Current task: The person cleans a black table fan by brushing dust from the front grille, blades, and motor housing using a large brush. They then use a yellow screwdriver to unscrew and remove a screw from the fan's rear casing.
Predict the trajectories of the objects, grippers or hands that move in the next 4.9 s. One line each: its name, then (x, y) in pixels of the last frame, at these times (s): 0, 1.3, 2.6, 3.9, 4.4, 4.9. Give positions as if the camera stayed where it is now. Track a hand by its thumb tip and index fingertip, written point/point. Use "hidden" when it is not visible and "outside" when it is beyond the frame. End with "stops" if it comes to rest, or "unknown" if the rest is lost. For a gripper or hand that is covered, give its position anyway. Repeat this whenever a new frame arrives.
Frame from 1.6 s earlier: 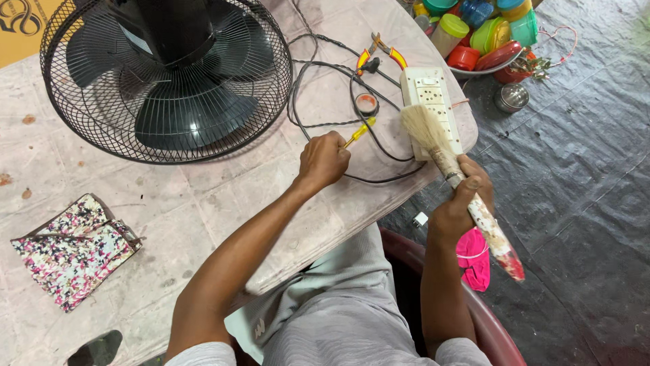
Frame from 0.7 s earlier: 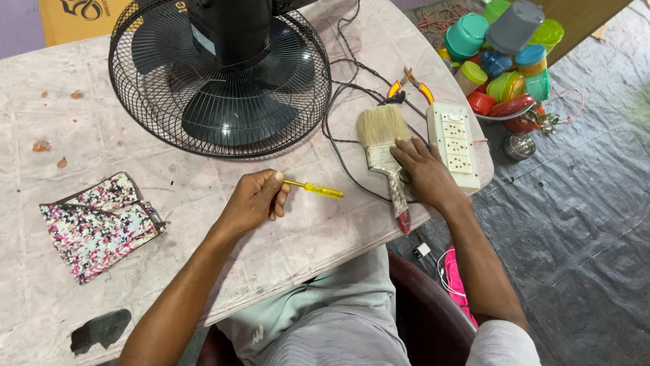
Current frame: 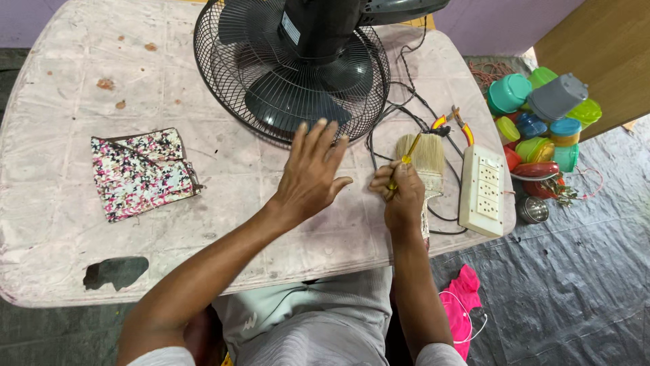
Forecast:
black table fan: (300, 51) (320, 78) (280, 96) (282, 104) (283, 104) (286, 98)
yellow screwdriver: (406, 160) (428, 210) (331, 221) (331, 213) (293, 227) (282, 230)
left hand: (350, 180)/(343, 137) (203, 66)/(204, 20) (234, 188)/(249, 166) (257, 237)/(242, 189) stops
right hand: (399, 163)/(387, 165) (414, 214)/(405, 199) (333, 230)/(334, 221) (347, 223)/(347, 203) (290, 241)/(302, 209) (267, 250)/(259, 227)

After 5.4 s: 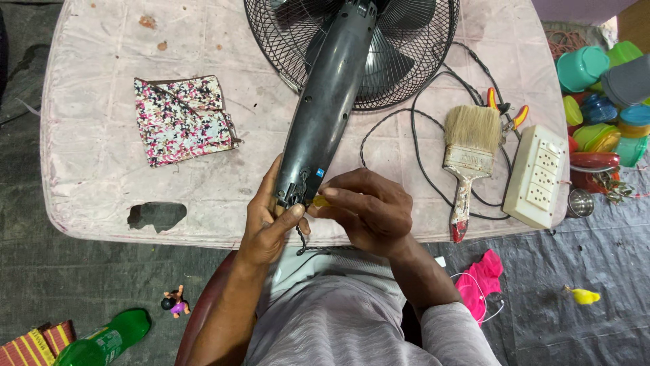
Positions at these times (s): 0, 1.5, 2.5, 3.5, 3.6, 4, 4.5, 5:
yellow screwdriver: (320, 201) (312, 206) (321, 218) (322, 219) (320, 215) (321, 213) (316, 214) (343, 207)
left hand: (302, 207)/(286, 154) (300, 207)/(284, 155) (300, 208)/(285, 156) (300, 207)/(285, 156) (300, 208)/(285, 157) (300, 208)/(286, 156) (299, 207)/(283, 157) (285, 199)/(278, 153)
right hand: (316, 215)/(325, 193) (320, 226)/(319, 211) (317, 242)/(333, 228) (316, 254)/(330, 235) (317, 246)/(330, 229) (320, 238)/(324, 223) (323, 228)/(325, 215) (352, 213)/(381, 203)

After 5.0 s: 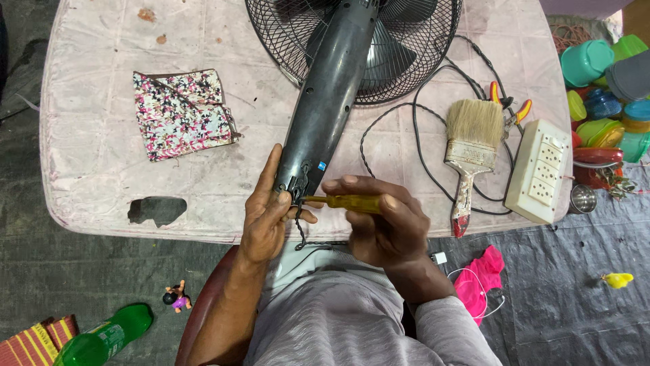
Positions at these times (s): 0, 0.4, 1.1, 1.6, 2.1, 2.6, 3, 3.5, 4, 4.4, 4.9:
yellow screwdriver: (343, 201) (294, 187) (295, 194) hidden hidden hidden hidden hidden hidden (287, 194) hidden
left hand: (285, 193)/(278, 148) (280, 192)/(281, 150) (280, 191)/(282, 152) (275, 193)/(280, 154) (274, 195)/(277, 152) (274, 195)/(276, 153) (275, 197)/(276, 155) (271, 196)/(277, 153) (270, 199)/(276, 153) (269, 198)/(278, 153) (274, 199)/(277, 157)
right hand: (352, 207)/(381, 196) (295, 192)/(301, 173) (286, 218)/(293, 187) (290, 211)/(291, 194) (292, 215)/(290, 204) (288, 211)/(289, 205) (282, 223)/(287, 203) (273, 217)/(274, 207) (272, 217)/(274, 208) (274, 232)/(279, 208) (274, 223)/(284, 197)

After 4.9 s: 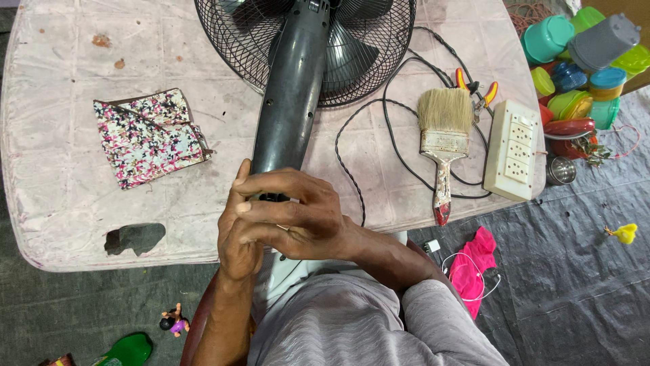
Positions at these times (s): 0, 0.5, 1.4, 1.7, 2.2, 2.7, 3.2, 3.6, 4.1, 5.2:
black table fan: (300, 57) (299, 56) (307, 38) (308, 46) (310, 36) stops
yellow screwdriver: hidden hidden (353, 12) (361, 4) outside outside (330, 9) (337, 3) outside outside
left hand: (250, 211)/(249, 168) (250, 208)/(248, 167) (217, 105)/(224, 90) (329, 33)/outside (327, 73)/outside (329, 72)/outside (329, 73)/outside (329, 73)/outside (329, 71)/outside (328, 69)/outside
right hand: (245, 239)/(249, 212) (247, 215)/(246, 186) (354, 7)/outside outside outside outside outside outside outside outside

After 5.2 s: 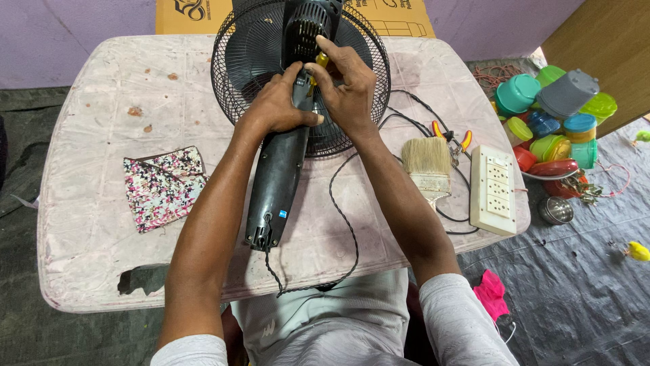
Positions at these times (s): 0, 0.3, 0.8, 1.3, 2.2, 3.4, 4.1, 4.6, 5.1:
yellow screwdriver: (319, 67) (319, 71) (327, 57) (288, 51) stops
left hand: (318, 125)/(296, 61) (317, 124)/(297, 60) (316, 122)/(283, 61) (315, 124)/(289, 72) (314, 122)/(286, 64) (313, 123)/(286, 62) (311, 122)/(283, 61) (311, 124)/(291, 72) (309, 122)/(280, 63)
right hand: (311, 66)/(320, 33) (318, 64)/(323, 32) (320, 55)/(336, 18) (276, 61)/(282, 21) (284, 55)/(280, 24) (280, 53)/(279, 25) (284, 54)/(282, 25) (280, 56)/(284, 23) (284, 60)/(285, 15)

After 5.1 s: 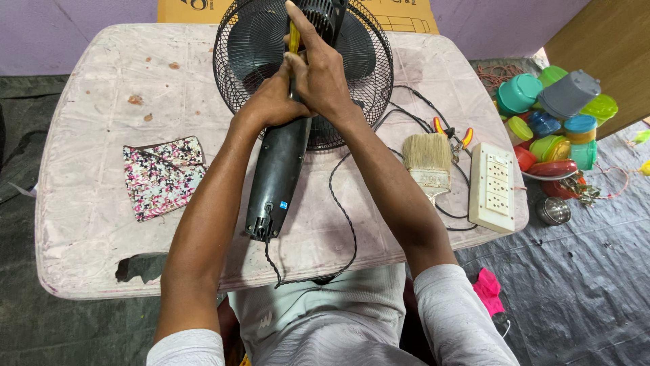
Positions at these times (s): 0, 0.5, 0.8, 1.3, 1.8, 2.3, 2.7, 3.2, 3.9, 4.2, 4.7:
yellow screwdriver: (294, 43) (317, 119) (310, 129) (309, 139) (311, 135) (313, 132) (307, 136) (303, 142) (349, 158) (338, 177) (334, 174)
left hand: (312, 116)/(285, 55) (306, 127)/(272, 68) (307, 137)/(283, 68) (305, 147)/(283, 84) (305, 148)/(284, 81) (306, 150)/(283, 84) (303, 148)/(281, 82) (292, 148)/(268, 96) (276, 155)/(277, 119) (272, 161)/(285, 120) (278, 171)/(280, 124)
right hand: (290, 52)/(294, 6) (315, 121)/(332, 83) (301, 138)/(315, 105) (303, 152)/(313, 117) (302, 143)/(311, 116) (301, 139)/(308, 113) (305, 146)/(304, 116) (301, 155)/(300, 126) (345, 154)/(344, 127) (331, 180)/(332, 156) (326, 183)/(331, 161)

